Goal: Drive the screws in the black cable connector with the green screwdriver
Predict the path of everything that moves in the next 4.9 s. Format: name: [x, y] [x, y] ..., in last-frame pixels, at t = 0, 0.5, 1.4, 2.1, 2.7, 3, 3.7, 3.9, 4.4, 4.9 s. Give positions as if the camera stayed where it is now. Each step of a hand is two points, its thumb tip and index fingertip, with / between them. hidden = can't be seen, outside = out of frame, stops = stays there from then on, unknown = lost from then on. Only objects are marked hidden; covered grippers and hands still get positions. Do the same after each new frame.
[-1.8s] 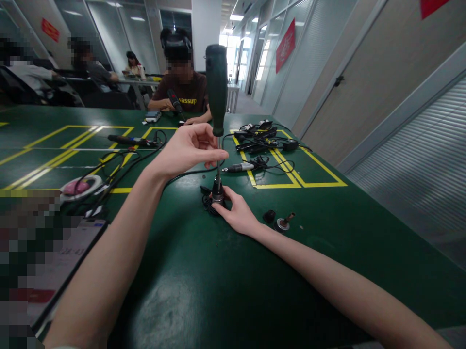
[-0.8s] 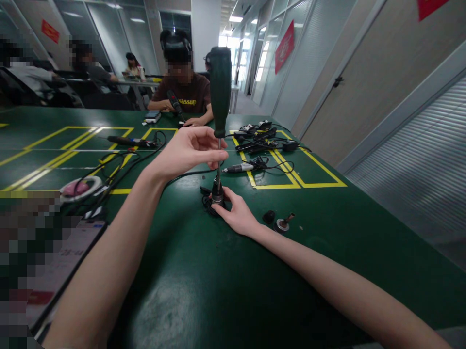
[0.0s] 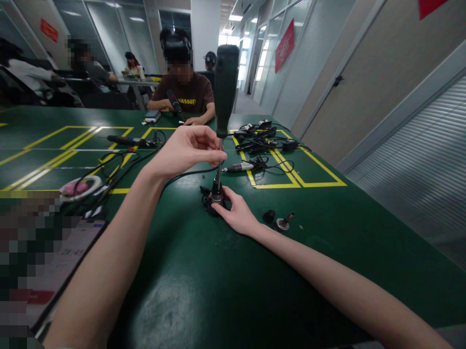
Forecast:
left hand: [233, 158]/[219, 152] [228, 160]/[223, 158] [229, 161]/[220, 159] [233, 162]/[221, 157] [232, 161]/[221, 157] [230, 161]/[224, 159] [230, 160]/[225, 160] [232, 162]/[224, 160] [231, 160]/[228, 156] [232, 160]/[223, 157]

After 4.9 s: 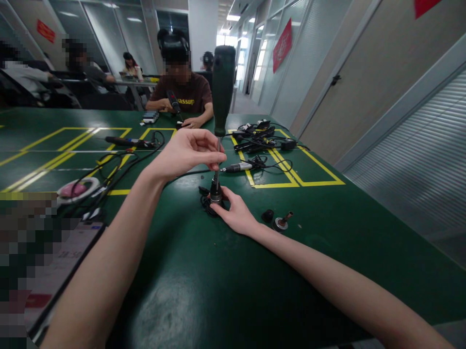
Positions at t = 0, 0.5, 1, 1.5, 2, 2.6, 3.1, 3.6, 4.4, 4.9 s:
left hand: [230, 160]/[221, 157] [230, 157]/[219, 152] [230, 155]/[220, 153] [232, 156]/[214, 147] [229, 154]/[221, 151] [232, 155]/[217, 150] [233, 155]/[217, 148] [229, 146]/[227, 130] [231, 149]/[218, 135] [229, 144]/[207, 57]

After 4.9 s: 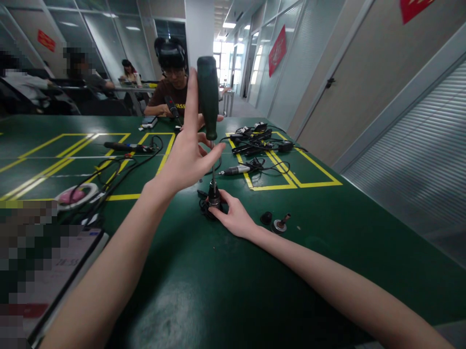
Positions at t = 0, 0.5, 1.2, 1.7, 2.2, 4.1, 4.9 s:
green-handled screwdriver: [210, 117] [211, 117] [216, 115] [220, 115] hidden [211, 115] [213, 115]
left hand: [225, 148]/[201, 67] [227, 139]/[199, 51] [232, 135]/[195, 30] [228, 133]/[212, 62] unknown

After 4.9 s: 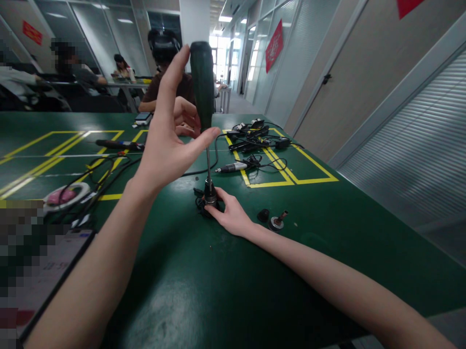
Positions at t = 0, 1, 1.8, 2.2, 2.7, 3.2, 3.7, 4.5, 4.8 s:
left hand: [215, 137]/[192, 47] [218, 142]/[205, 75] [215, 139]/[195, 42] [219, 135]/[194, 25] [208, 124]/[196, 35] [217, 130]/[208, 47] [225, 135]/[197, 29] [227, 134]/[211, 98] unknown

